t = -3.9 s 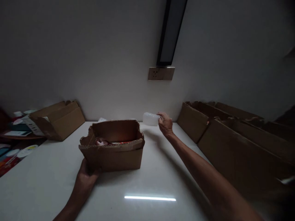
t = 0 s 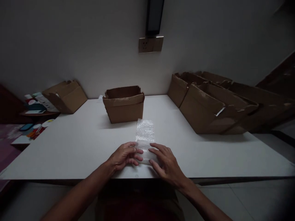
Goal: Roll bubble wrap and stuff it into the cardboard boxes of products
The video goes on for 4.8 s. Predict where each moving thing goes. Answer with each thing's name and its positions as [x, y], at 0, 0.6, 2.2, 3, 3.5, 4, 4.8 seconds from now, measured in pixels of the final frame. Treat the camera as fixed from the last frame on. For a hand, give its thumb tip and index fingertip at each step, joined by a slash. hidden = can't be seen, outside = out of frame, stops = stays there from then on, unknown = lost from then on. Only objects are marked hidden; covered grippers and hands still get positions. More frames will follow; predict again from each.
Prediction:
cardboard box of mixed snack packets: [124, 105] [124, 105] [124, 105] [128, 137] [117, 144] [131, 143] [74, 131]
bubble wrap sheet: [146, 141] [140, 149] [147, 158] [136, 142] [131, 135] [30, 112] [30, 112]
left hand: [139, 148]/[138, 143] [136, 163]/[141, 155] [134, 142]/[128, 126] [111, 148]/[118, 147] [108, 162]/[116, 159] [103, 159]/[96, 141] [69, 153]/[62, 146]

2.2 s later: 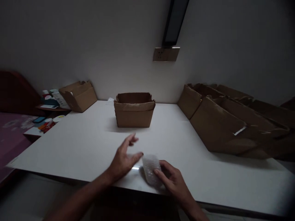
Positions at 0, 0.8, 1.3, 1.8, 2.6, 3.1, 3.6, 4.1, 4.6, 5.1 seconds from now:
cardboard box of mixed snack packets: [134, 110] [140, 148] [131, 154] [141, 153] [85, 131] [53, 118] [56, 115] [58, 116] stops
bubble wrap sheet: [152, 170] [142, 152] [137, 142] [47, 107] [47, 107] [47, 107] [47, 107] [47, 107] hidden hidden
cardboard box of tissue packs: [230, 128] [230, 128] [230, 128] [230, 128] [230, 128] [230, 128] [230, 128] [230, 128] [230, 128] [225, 126]
left hand: [141, 151]/[136, 134] [119, 156]/[126, 156] [115, 170]/[124, 169] [107, 164]/[103, 144] [75, 152]/[69, 144] [55, 137]/[44, 132] unknown

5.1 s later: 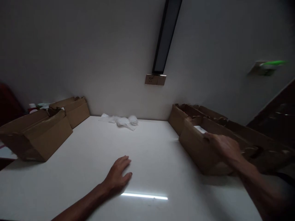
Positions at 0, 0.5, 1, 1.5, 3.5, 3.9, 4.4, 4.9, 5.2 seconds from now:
cardboard box of tissue packs: [210, 146] [141, 164] [135, 145] [136, 142] [133, 143] stops
bubble wrap sheet: [133, 120] [133, 120] [133, 120] [133, 119] [199, 199] [133, 183] [128, 180] [133, 185] [135, 186]
left hand: [128, 174]/[131, 161] [117, 182]/[114, 161] [120, 163]/[112, 148] [119, 150]/[120, 144] [144, 207]/[142, 198] [106, 171]/[108, 162] [98, 192]/[103, 175] [113, 204]/[116, 189] [118, 204]/[122, 189]
right hand: [203, 137]/[207, 144] [189, 173]/[181, 160] [159, 149]/[153, 156] [133, 116]/[134, 116] unknown

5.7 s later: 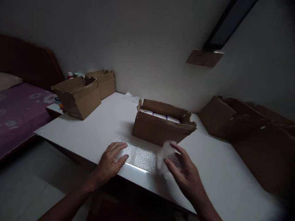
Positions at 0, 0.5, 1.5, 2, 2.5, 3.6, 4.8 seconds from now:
cardboard box of tissue packs: [162, 125] [162, 125] [162, 125] [162, 125] [162, 125] [189, 130] [115, 89]
bubble wrap sheet: [144, 157] [132, 154] [131, 156] [161, 109] [116, 84] stops
left hand: [125, 154]/[128, 147] [116, 146]/[118, 141] [117, 151]/[117, 150] [148, 103]/[148, 103] [156, 107]/[154, 105] [158, 142]/[157, 125] [118, 107]/[111, 101]
right hand: [166, 157]/[168, 144] [144, 148]/[141, 144] [146, 154]/[148, 156] [186, 105]/[189, 105] [180, 113]/[180, 111] [202, 141]/[200, 134] [120, 106]/[121, 100]

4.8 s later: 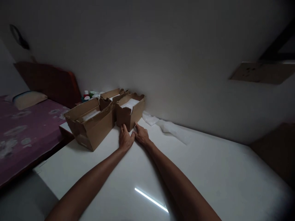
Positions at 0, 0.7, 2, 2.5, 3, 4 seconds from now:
cardboard box of red snack bags: [277, 150] [277, 150] [216, 220] [181, 191] [174, 175] [199, 195]
left hand: [133, 133]/[124, 124] [131, 133]/[126, 127] outside/[176, 196] outside/[166, 201] [166, 201]/[155, 180] [177, 214]/[165, 186]
right hand: [135, 131]/[135, 123] [155, 136]/[157, 136] unknown

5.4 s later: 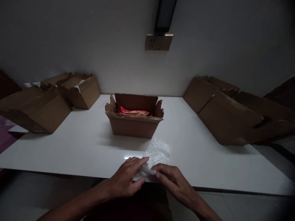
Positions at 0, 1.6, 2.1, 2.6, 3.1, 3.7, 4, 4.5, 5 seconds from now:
cardboard box of red snack bags: [135, 117] [135, 117] [135, 117] [136, 116] [136, 117] [135, 117] [139, 116] [122, 114] [82, 117]
bubble wrap sheet: [154, 158] [144, 158] [142, 170] [133, 139] [126, 115] [131, 111] stops
left hand: [139, 178]/[147, 158] [132, 172]/[129, 155] [139, 176]/[138, 152] [115, 122]/[123, 119] [113, 127]/[121, 124] [109, 126]/[102, 111] [125, 121]/[123, 117] [96, 124]/[98, 118] [60, 131]/[57, 123]
right hand: [156, 171]/[152, 174] [151, 169]/[146, 164] [151, 173]/[149, 156] unknown

